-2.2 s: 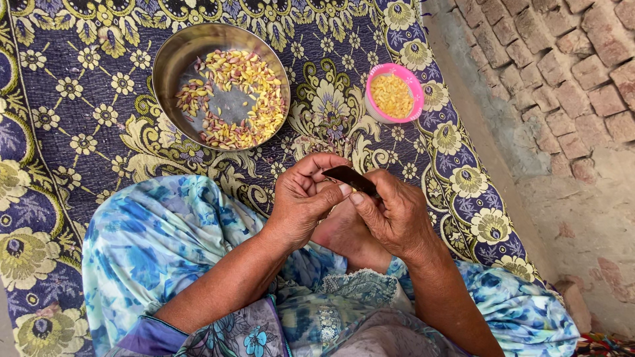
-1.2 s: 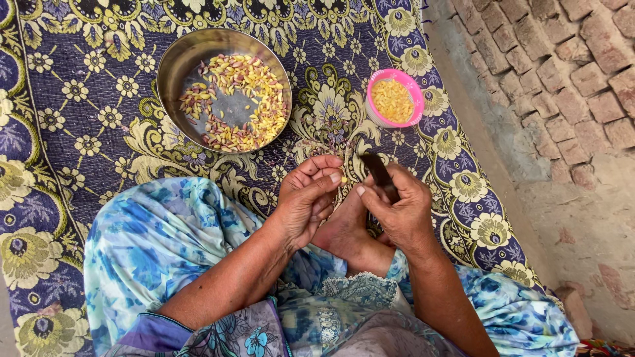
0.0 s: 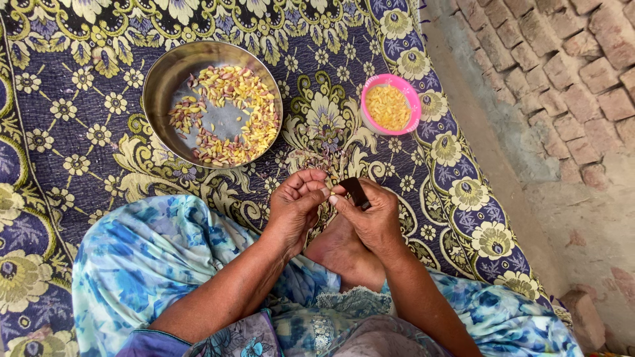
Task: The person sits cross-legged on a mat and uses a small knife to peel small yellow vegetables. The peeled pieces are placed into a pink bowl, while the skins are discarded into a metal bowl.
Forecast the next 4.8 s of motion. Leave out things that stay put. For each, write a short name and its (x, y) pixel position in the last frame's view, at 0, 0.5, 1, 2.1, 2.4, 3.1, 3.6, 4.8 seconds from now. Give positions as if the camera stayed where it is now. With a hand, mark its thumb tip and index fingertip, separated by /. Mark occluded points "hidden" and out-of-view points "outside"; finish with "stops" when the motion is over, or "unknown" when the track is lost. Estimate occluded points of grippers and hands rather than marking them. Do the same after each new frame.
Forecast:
small dark-bladed knife: (358, 196) (439, 108) (339, 201) (374, 181) (370, 181) (352, 195) (351, 202) (358, 190)
small yellow garlic clove: hidden (297, 209) (296, 208) (342, 188) (341, 189) hidden hidden (355, 207)
left hand: (324, 192)/(322, 177) (286, 167)/(315, 162) (258, 156)/(314, 139) (339, 192)/(337, 178) (335, 194)/(337, 183) (344, 214)/(347, 205) (345, 216)/(340, 207) (348, 206)/(353, 205)
right hand: (333, 199)/(337, 190) (416, 111)/(417, 112) (320, 210)/(322, 193) (352, 187)/(348, 182) (350, 189)/(350, 187) (366, 207)/(354, 201) (353, 214)/(353, 204) (365, 204)/(353, 204)

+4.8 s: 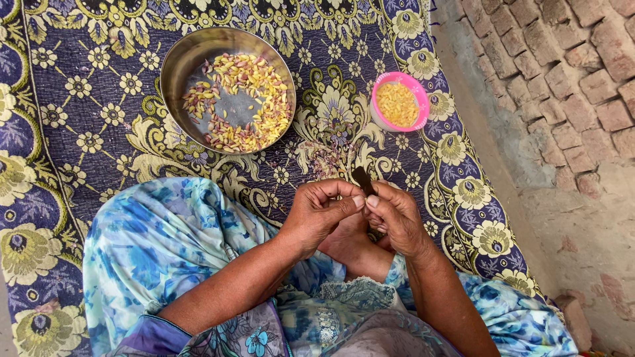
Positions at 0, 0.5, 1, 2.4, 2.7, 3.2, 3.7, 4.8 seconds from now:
small dark-bladed knife: (366, 185) (394, 174) (391, 184) (438, 114) (427, 114) (344, 201) (387, 186) (354, 190)
small yellow garlic clove: (364, 201) (359, 190) (356, 189) hidden hidden hidden hidden hidden
small yellow garlic clove: hidden hidden hidden (311, 208) (312, 202) (314, 201) (354, 191) (345, 201)
left hand: (358, 200)/(363, 199) (349, 188)/(358, 196) (345, 186)/(350, 196) (307, 163)/(330, 173) (288, 152)/(337, 148) (262, 147)/(334, 134) (344, 188)/(350, 180) (343, 191)/(350, 185)
right hand: (373, 199)/(361, 198) (377, 197)/(380, 189) (369, 196)/(368, 184) (415, 120)/(418, 116) (398, 125)/(402, 118) (319, 210)/(320, 197) (361, 196)/(362, 188) (347, 199)/(362, 194)

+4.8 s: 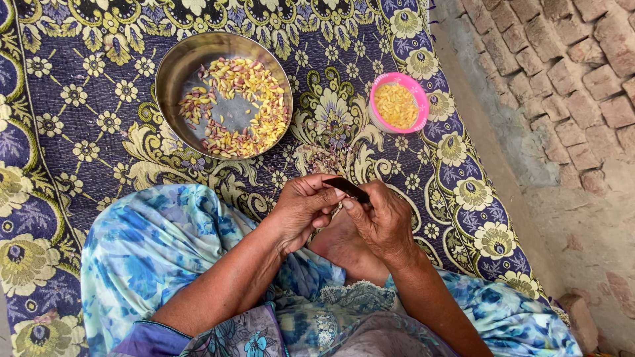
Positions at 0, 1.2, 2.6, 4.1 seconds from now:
small dark-bladed knife: (350, 190) (365, 185) (377, 185) (365, 171)
small yellow garlic clove: (341, 201) (356, 196) (353, 191) (330, 176)
left hand: (339, 192)/(346, 186) (348, 196)/(354, 195) (347, 193)/(350, 191) (325, 175)/(328, 186)
right hand: (343, 200)/(358, 195) (369, 198)/(356, 202) (359, 195)/(361, 186) (370, 183)/(364, 188)

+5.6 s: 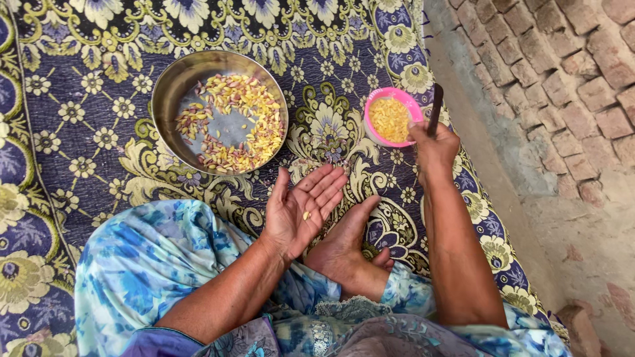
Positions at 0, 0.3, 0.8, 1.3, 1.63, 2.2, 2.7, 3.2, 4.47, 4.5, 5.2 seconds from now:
small dark-bladed knife: (434, 117) (340, 195) (350, 195) (368, 200) (364, 201) (359, 202) (365, 199) (376, 198) (355, 199) (354, 199) (378, 194)
small yellow garlic clove: (306, 215) (307, 213) (326, 206) (343, 200) (344, 201) (348, 205) (351, 203) (348, 206) (350, 207) (350, 207) (341, 206)
left hand: (279, 166)/(332, 165) (255, 158)/(330, 147) (305, 175)/(326, 173) (335, 200)/(337, 200) (339, 202)/(339, 201) (343, 206)/(341, 208) (342, 215)/(347, 200) (339, 207)/(345, 205) (347, 210)/(351, 203) (347, 208)/(351, 202) (325, 198)/(327, 207)
right hand: (408, 125)/(410, 125) (330, 209)/(325, 193) (327, 210)/(331, 200) (350, 207)/(353, 195) (353, 208)/(355, 198) (356, 211)/(357, 205) (359, 204)/(364, 200) (366, 207)/(362, 203) (355, 208)/(359, 202) (354, 208)/(359, 202) (356, 200)/(364, 197)

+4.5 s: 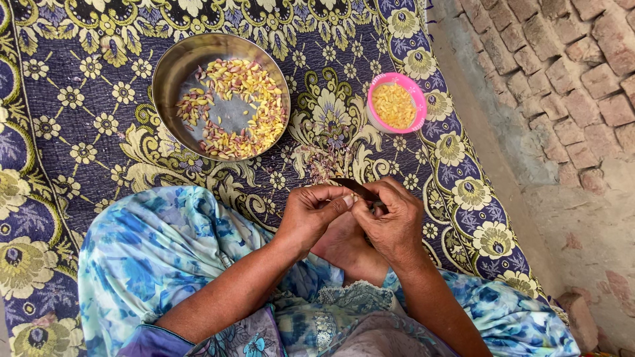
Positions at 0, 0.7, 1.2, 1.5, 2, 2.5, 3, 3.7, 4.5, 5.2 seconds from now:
small dark-bladed knife: (358, 189) (382, 185) (372, 184) (415, 151) (432, 119) (324, 199) (373, 186) (357, 187) (350, 190) (352, 175)
small yellow garlic clove: (354, 197) (344, 197) (338, 196) hidden hidden hidden hidden hidden hidden hidden
small yellow garlic clove: hidden hidden hidden hidden (298, 190) (308, 202) (347, 187) (349, 197) (352, 205) (345, 204)
left hand: (351, 199)/(355, 193) (328, 189)/(330, 197) (332, 191)/(334, 207) (316, 181)/(326, 197) (286, 154)/(324, 152) (274, 151)/(328, 146) (341, 194)/(347, 178) (344, 202)/(347, 193) (347, 205)/(349, 196) (341, 204)/(339, 207)
right hand: (358, 199)/(363, 193) (360, 191)/(368, 187) (343, 199)/(343, 192) (399, 146)/(399, 150) (406, 127)/(407, 127) (314, 209)/(313, 193) (358, 191)/(352, 189) (359, 200)/(360, 200) (359, 204)/(347, 206) (354, 199)/(356, 175)

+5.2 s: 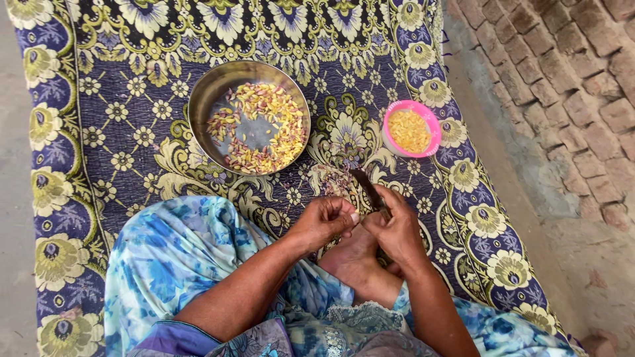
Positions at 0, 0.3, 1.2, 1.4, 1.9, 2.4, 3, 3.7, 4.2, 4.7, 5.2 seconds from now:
small dark-bladed knife: (368, 190) (376, 200) (367, 181) (367, 179) (359, 181) (356, 180) (352, 181) (359, 181) (373, 186) (322, 195) (358, 191)
handful of yellow garlic cloves: hidden hidden hidden hidden hidden hidden hidden (225, 121) (241, 168) (280, 210) (289, 220)
left hand: (356, 217)/(355, 220) (356, 218)/(352, 228) (319, 190)/(325, 179) (287, 161)/(299, 159) (296, 159)/(308, 145) (237, 123)/(245, 108) (269, 156)/(277, 147) (218, 103)/(229, 100) (223, 144)/(253, 125) (259, 175)/(300, 158) (296, 190)/(314, 185)
right hand: (369, 213)/(372, 191) (363, 217)/(360, 210) (355, 189)/(356, 186) (357, 191)/(357, 188) (350, 196)/(350, 192) (348, 197)/(349, 190) (346, 199)/(348, 193) (352, 198)/(351, 192) (360, 201)/(357, 192) (307, 215)/(310, 190) (332, 211)/(331, 200)

